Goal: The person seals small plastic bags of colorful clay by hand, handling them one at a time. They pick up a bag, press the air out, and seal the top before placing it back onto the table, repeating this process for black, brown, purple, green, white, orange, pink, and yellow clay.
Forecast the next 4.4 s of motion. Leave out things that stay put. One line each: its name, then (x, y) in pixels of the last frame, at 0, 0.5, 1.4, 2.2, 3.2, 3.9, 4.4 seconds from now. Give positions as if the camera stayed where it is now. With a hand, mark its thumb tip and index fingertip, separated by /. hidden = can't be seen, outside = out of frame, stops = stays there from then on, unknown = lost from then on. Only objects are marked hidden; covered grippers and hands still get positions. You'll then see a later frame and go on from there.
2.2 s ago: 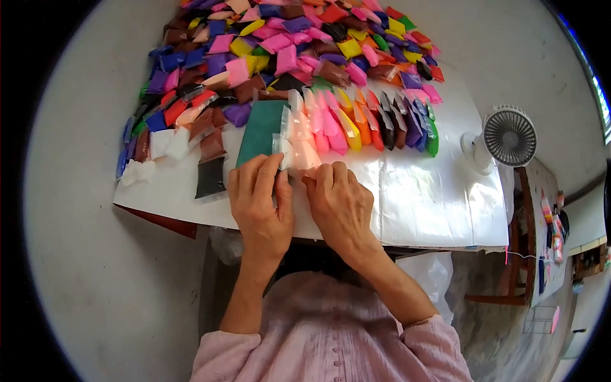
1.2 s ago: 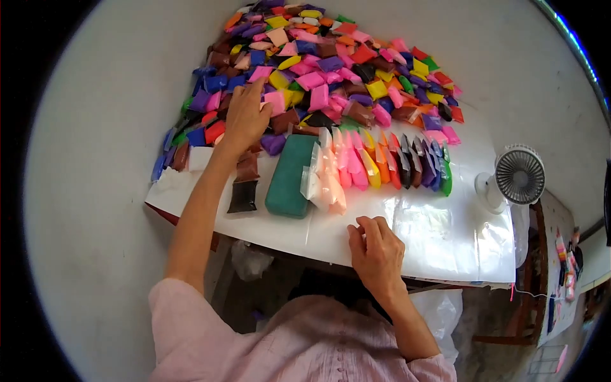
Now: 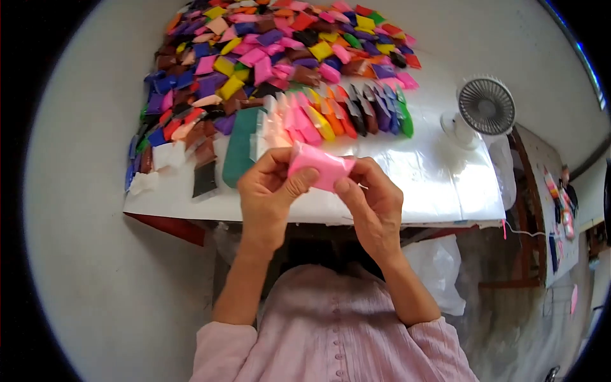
light pink clay bag: (320, 167) (366, 201) (374, 205) (366, 207) (359, 207) (378, 210) (372, 204)
left hand: (314, 170)/(305, 153) (364, 197)/(357, 193) (373, 204)/(371, 201) (362, 204)/(364, 205) (344, 193)/(361, 185) (347, 238)/(353, 182) (364, 204)/(365, 184)
right hand: (335, 179)/(338, 170) (378, 198)/(379, 206) (393, 209)/(390, 216) (387, 213)/(382, 217) (383, 207)/(386, 203) (399, 199)/(389, 202) (387, 200)/(384, 204)

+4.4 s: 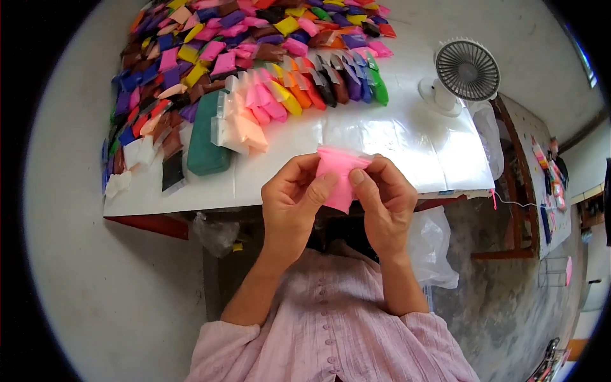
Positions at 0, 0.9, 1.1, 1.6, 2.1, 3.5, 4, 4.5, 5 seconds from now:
light pink clay bag: (339, 177) (335, 173) (341, 172) (345, 168) (340, 173) (324, 154) (265, 126) stops
left hand: (329, 178)/(330, 156) (326, 154)/(325, 157) (329, 157)/(332, 162) (328, 188)/(321, 186) (323, 181)/(314, 187) (291, 175)/(288, 163) (253, 178)/(256, 167) (255, 183)/(258, 169) (226, 181)/(231, 171)
right hand: (356, 171)/(354, 176) (331, 176)/(340, 183) (346, 164)/(348, 176) (354, 157)/(360, 175) (354, 196)/(363, 194) (322, 166)/(327, 167) (277, 146)/(282, 139) (278, 155)/(275, 127) (282, 151)/(284, 132)

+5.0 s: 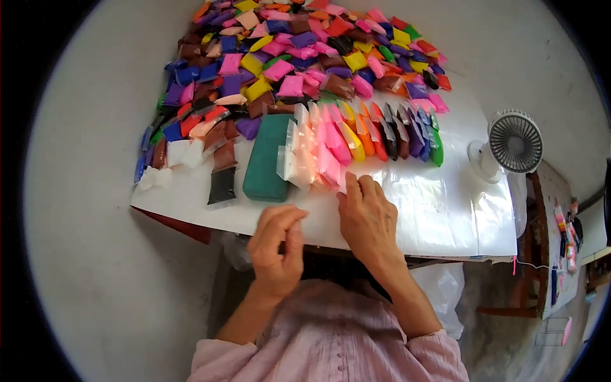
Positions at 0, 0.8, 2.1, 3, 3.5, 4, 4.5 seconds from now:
hot pink clay bag: (278, 70) (280, 68) (408, 228) (402, 240) (402, 243) (393, 254) (391, 260)
left hand: (292, 221)/(300, 213) (279, 73)/(271, 61) (398, 242)/(397, 215) (396, 251)/(397, 240) (398, 255)/(398, 250) (394, 255)/(395, 252) (390, 254)/(390, 253)
right hand: (345, 198)/(351, 181) (354, 213)/(363, 201) (408, 236)/(413, 229) (410, 246)/(407, 250) (415, 252)/(410, 245) (391, 257)/(395, 246) (399, 253)/(399, 252)

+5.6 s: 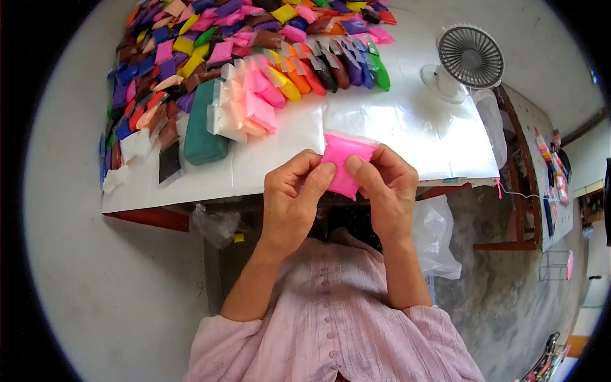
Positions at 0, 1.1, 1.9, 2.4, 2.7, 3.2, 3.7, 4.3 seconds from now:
hot pink clay bag: (345, 163) (331, 154) (326, 140) (302, 114) (272, 105) (271, 101) (274, 105) (274, 105)
left hand: (331, 166)/(330, 178) (316, 175)/(314, 175) (307, 170)/(305, 160) (266, 150)/(266, 139) (262, 155)/(262, 142) (264, 157)/(266, 144) (174, 140)/(179, 136) (192, 63)/(191, 54)
right hand: (351, 154)/(355, 167) (346, 176)/(358, 173) (351, 171)/(355, 165) (297, 126)/(309, 114) (277, 123)/(282, 101) (285, 131)/(283, 100) (290, 135)/(294, 115) (299, 143)/(303, 128)

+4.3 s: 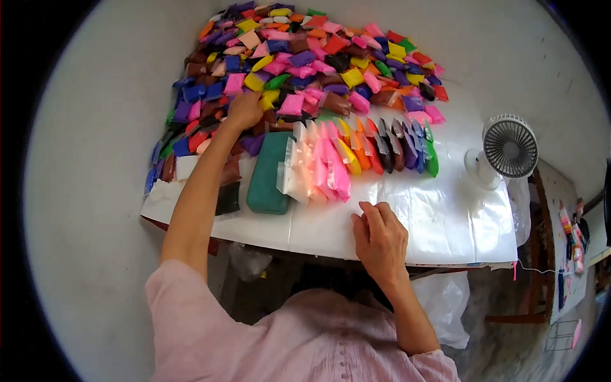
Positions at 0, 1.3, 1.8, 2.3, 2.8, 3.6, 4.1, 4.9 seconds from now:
yellow clay bag: (264, 102) (381, 256) (379, 258) (379, 260) (386, 254) (390, 255) (402, 256) (400, 261)
left hand: (260, 105)/(260, 94) (377, 247)/(380, 244) (376, 249)/(373, 257) (375, 257)/(373, 258) (378, 260)/(380, 251) (394, 268)/(390, 255) (375, 269)/(378, 245) (392, 274)/(391, 262)
right hand: (356, 219)/(362, 207) (390, 249)/(393, 254) (387, 255)/(389, 262) (377, 270)/(387, 257) (391, 272)/(393, 261) (395, 264)/(400, 260) (414, 260)/(408, 257) (397, 257)/(397, 251)

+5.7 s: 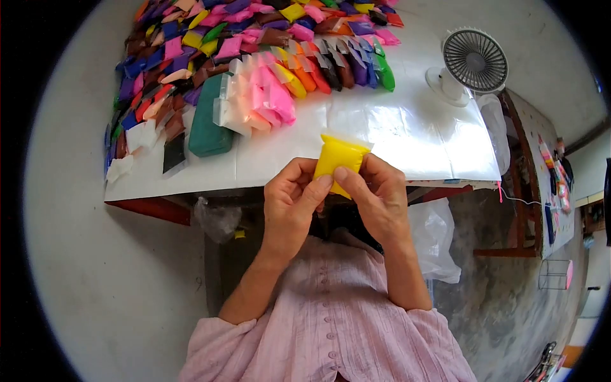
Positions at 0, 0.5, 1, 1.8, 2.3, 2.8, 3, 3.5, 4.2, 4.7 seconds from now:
yellow clay bag: (339, 164) (342, 163) (331, 163) (343, 155) (321, 106) (292, 96) stops
left hand: (326, 176)/(330, 169) (324, 186)/(320, 182) (317, 182)/(314, 180) (324, 184)/(321, 174) (285, 142)/(283, 133) (283, 145)/(283, 137) (284, 144)/(283, 135) (282, 146)/(284, 138) (279, 154)/(280, 146) (132, 88)/(137, 84)
right hand: (340, 169)/(336, 170) (349, 154)/(343, 174) (347, 187)/(360, 182) (373, 177)/(369, 173) (321, 123)/(335, 117) (305, 120)/(308, 107) (304, 120)/(309, 103) (301, 119)/(312, 108) (307, 120)/(317, 119) (319, 142)/(326, 131)

